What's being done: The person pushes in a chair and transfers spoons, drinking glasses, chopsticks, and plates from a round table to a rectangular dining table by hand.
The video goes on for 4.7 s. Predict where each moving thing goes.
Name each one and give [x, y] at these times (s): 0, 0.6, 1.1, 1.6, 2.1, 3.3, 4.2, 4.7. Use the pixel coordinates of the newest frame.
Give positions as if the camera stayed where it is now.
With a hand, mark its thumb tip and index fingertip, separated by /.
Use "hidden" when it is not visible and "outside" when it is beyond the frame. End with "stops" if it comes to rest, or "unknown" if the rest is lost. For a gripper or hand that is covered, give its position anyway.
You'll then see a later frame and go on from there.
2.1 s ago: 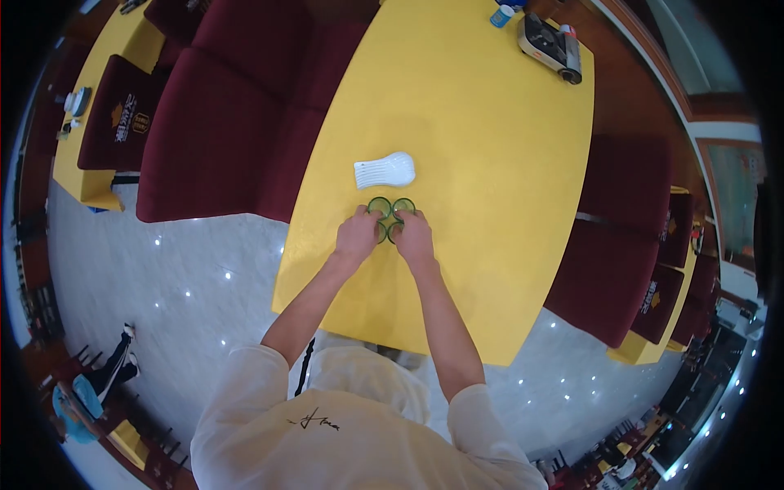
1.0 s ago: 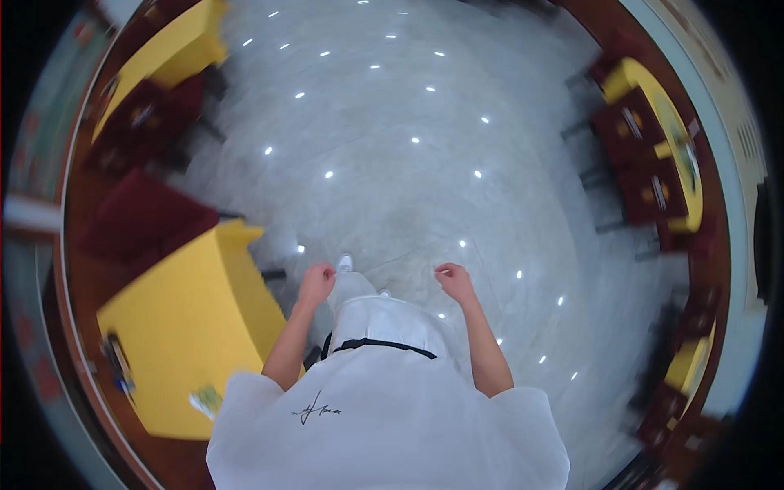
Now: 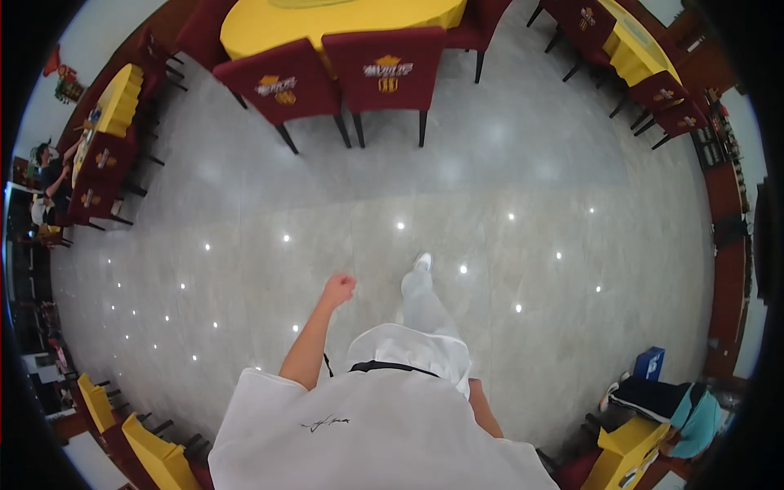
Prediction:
green drinking glass: hidden outside outside outside outside outside outside [524, 47]
green drinking glass: hidden hidden outside outside outside outside outside [509, 40]
green drinking glass: hidden outside outside outside outside outside outside [517, 35]
left hand: [353, 283]/[353, 286] [394, 187]/[391, 191] [489, 14]/[489, 16] outside outside outside outside [534, 43]/[529, 43]
right hand: [461, 379]/[459, 383] [528, 165]/[526, 170] [538, 91]/[537, 94] [489, 21]/[491, 23] outside outside outside [521, 31]/[516, 34]

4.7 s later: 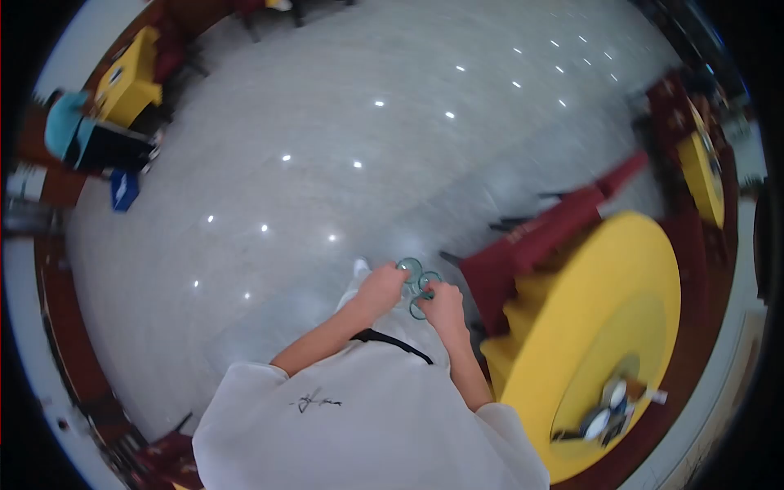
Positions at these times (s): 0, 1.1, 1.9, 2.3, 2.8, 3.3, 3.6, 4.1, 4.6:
green drinking glass: [408, 269] [264, 13] outside outside outside stops
green drinking glass: [430, 283] outside outside outside outside stops
green drinking glass: [421, 307] [291, 1] outside outside outside stops
left hand: [395, 287]/[404, 281] [262, 11]/[264, 10] outside outside outside outside outside outside outside
right hand: [422, 301]/[427, 291] outside outside outside outside outside outside outside outside

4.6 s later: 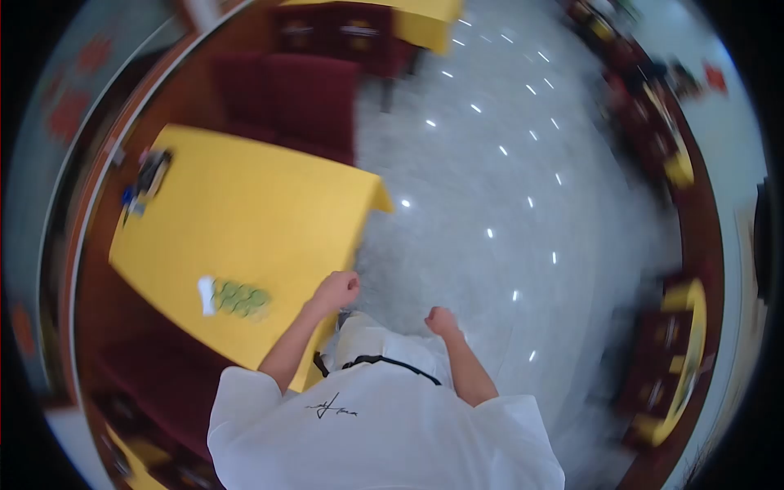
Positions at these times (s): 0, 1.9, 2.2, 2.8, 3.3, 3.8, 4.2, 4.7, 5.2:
round glass turntable: hidden [685, 372] [685, 372] [685, 372] [685, 372] [688, 373] [691, 376] [693, 380] [697, 384]
left hand: [352, 288]/[353, 286] [612, 402]/[610, 400] [627, 422]/[625, 418] [660, 426]/[659, 424] [675, 412]/[676, 407] [672, 407]/[677, 401] [675, 404]/[678, 397] [677, 400]/[679, 391] [680, 405]/[682, 397]
right hand: [426, 319]/[430, 317] [618, 461]/[615, 461] [599, 470]/[597, 472] [626, 461]/[624, 462] [645, 452]/[644, 453] [655, 444]/[653, 445] [666, 428]/[664, 429] [676, 416]/[674, 416] [680, 409]/[677, 408]

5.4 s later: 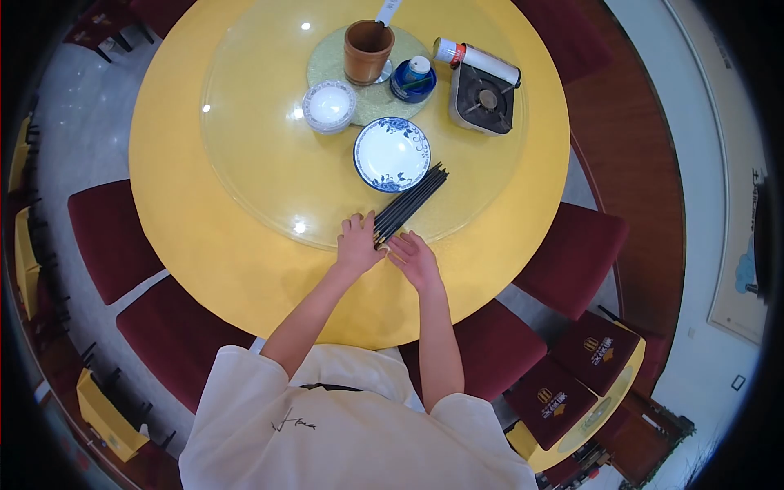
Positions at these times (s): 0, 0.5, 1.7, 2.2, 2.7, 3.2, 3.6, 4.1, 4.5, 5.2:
bundle of black chopsticks: [408, 206] [397, 208] [391, 218] [393, 218] [389, 218] [392, 222] [387, 249] [348, 286] [334, 321] [223, 444]
left hand: [381, 250]/[371, 213] [369, 242]/[362, 213] [363, 237]/[360, 219] [365, 226]/[365, 219] [363, 229]/[363, 222] [355, 246]/[359, 230] [357, 282]/[355, 274] [287, 278]/[302, 284] [264, 330]/[290, 326] [258, 482]/[258, 480]
right hand: [412, 233]/[401, 235] [397, 231]/[383, 232] [379, 238]/[371, 236] [406, 234]/[399, 233] [395, 222]/[388, 222] [391, 225]/[384, 225] [399, 227]/[395, 240] [339, 277]/[341, 293] [299, 339]/[308, 358] [205, 475]/[218, 479]

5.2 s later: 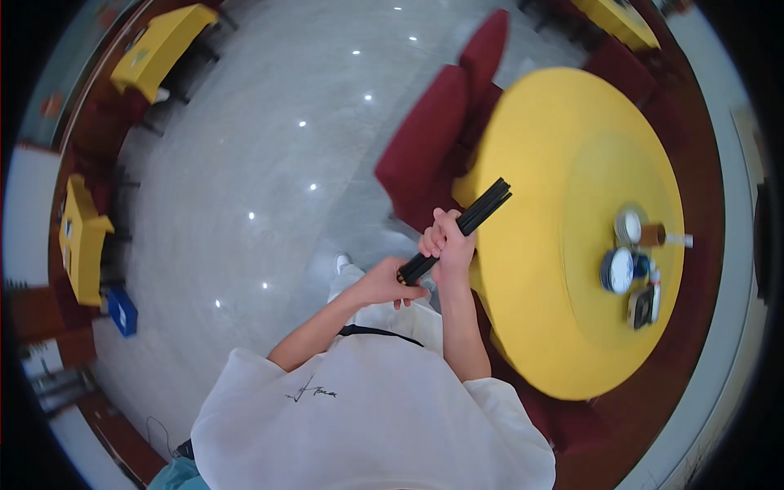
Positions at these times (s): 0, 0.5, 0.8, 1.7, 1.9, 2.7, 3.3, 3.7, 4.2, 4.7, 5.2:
bundle of black chopsticks: [454, 232] [209, 183] [178, 143] [155, 38] [159, 33] [157, 27] [157, 30] stops
left hand: [425, 293]/[411, 291] [203, 227]/[197, 238] [175, 173]/[172, 186] [146, 48]/[146, 53] [150, 43]/[149, 48] [151, 31]/[151, 34] [150, 37]/[150, 37] [150, 40]/[149, 40] [151, 40]/[148, 40] [149, 40]/[148, 40] [151, 33]/[150, 34]
right hand: [436, 211]/[450, 235] [187, 172]/[193, 178] [161, 137]/[162, 140] [148, 37]/[150, 36] [153, 31]/[154, 31] [153, 26]/[155, 26] [154, 29]/[155, 29] [153, 34]/[157, 33] [149, 35]/[157, 31] [151, 35]/[157, 32] [156, 31]/[158, 32]

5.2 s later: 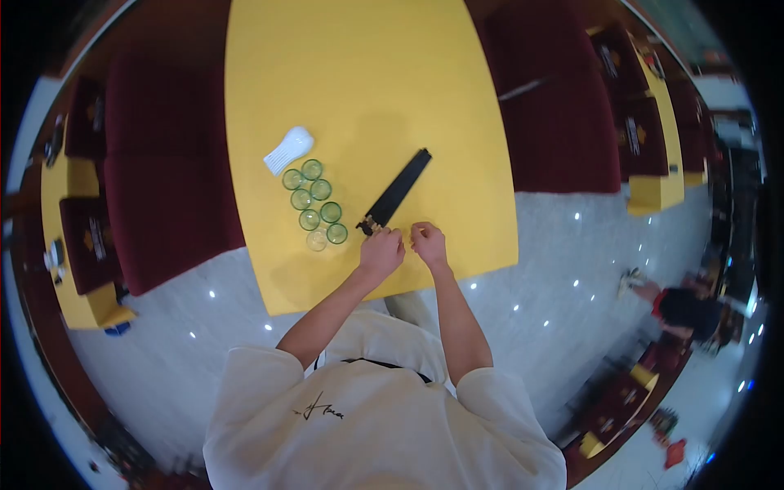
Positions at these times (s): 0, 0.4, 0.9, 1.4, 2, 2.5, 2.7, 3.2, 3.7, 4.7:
left hand: [401, 248]/[397, 241] [433, 330]/[432, 325] [403, 377]/[402, 375] [414, 462]/[415, 458] outside outside outside outside outside outside
right hand: [414, 227]/[414, 228] [449, 363]/[444, 361] [376, 475]/[374, 472] [323, 467]/[320, 465] outside outside outside outside outside outside

